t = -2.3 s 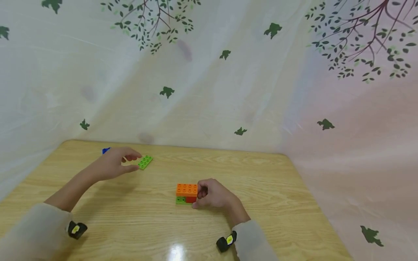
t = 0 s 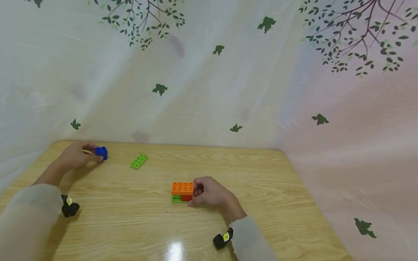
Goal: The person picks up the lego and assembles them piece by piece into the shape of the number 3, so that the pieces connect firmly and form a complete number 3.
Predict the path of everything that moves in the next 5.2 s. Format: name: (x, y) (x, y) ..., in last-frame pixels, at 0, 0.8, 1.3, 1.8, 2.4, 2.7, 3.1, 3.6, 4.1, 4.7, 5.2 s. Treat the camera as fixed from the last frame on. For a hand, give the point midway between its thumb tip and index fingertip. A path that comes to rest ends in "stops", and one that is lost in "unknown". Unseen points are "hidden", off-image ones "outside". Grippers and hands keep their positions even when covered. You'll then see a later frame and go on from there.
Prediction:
blue square lego brick: (101, 153) (110, 151) (121, 151) (137, 149) (158, 155) (167, 160) (176, 167) (184, 177) (185, 181) stops
left hand: (102, 153) (111, 151) (123, 150) (138, 149) (158, 155) (168, 160) (177, 167) (184, 177) (185, 182) stops

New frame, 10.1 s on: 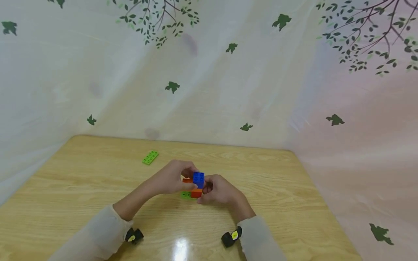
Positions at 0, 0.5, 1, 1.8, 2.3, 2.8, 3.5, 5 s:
flat green lego plate: (150, 157) (150, 157) (150, 157) (150, 157) (151, 157) (151, 158) (149, 165) (168, 156)
left hand: (199, 183) (195, 180) (175, 160) (149, 154) (152, 159) (153, 164) (150, 165) (170, 158)

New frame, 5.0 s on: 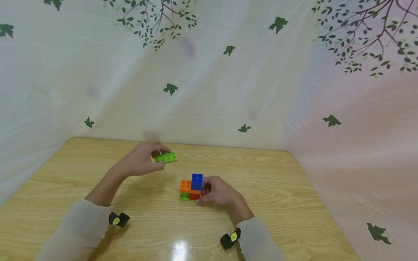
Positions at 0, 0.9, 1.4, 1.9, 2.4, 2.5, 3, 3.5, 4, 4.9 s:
flat green lego plate: (166, 157) (185, 169) (190, 176) stops
left hand: (168, 160) (188, 172) (192, 178) stops

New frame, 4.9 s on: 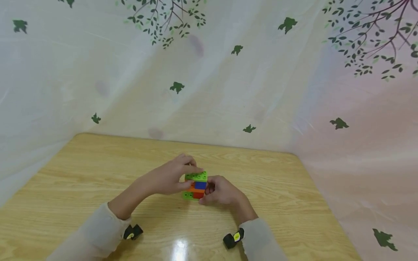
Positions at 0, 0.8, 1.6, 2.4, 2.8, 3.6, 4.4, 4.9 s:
blue square lego brick: (201, 185) (201, 185) (201, 185) (201, 185) (201, 185) (200, 176) (200, 168) (200, 168)
flat green lego plate: (197, 176) (196, 175) (196, 175) (196, 175) (196, 175) (196, 166) (196, 159) (196, 161)
orange, red and green lego stack: (194, 193) (194, 193) (194, 193) (194, 193) (194, 193) (193, 188) (194, 184) (195, 185)
left hand: (199, 177) (184, 180) (187, 187) (187, 188) (187, 187) (188, 182) (187, 177) (188, 178)
right hand: (199, 195) (199, 195) (199, 195) (206, 188) (203, 187) (202, 182) (202, 176) (202, 178)

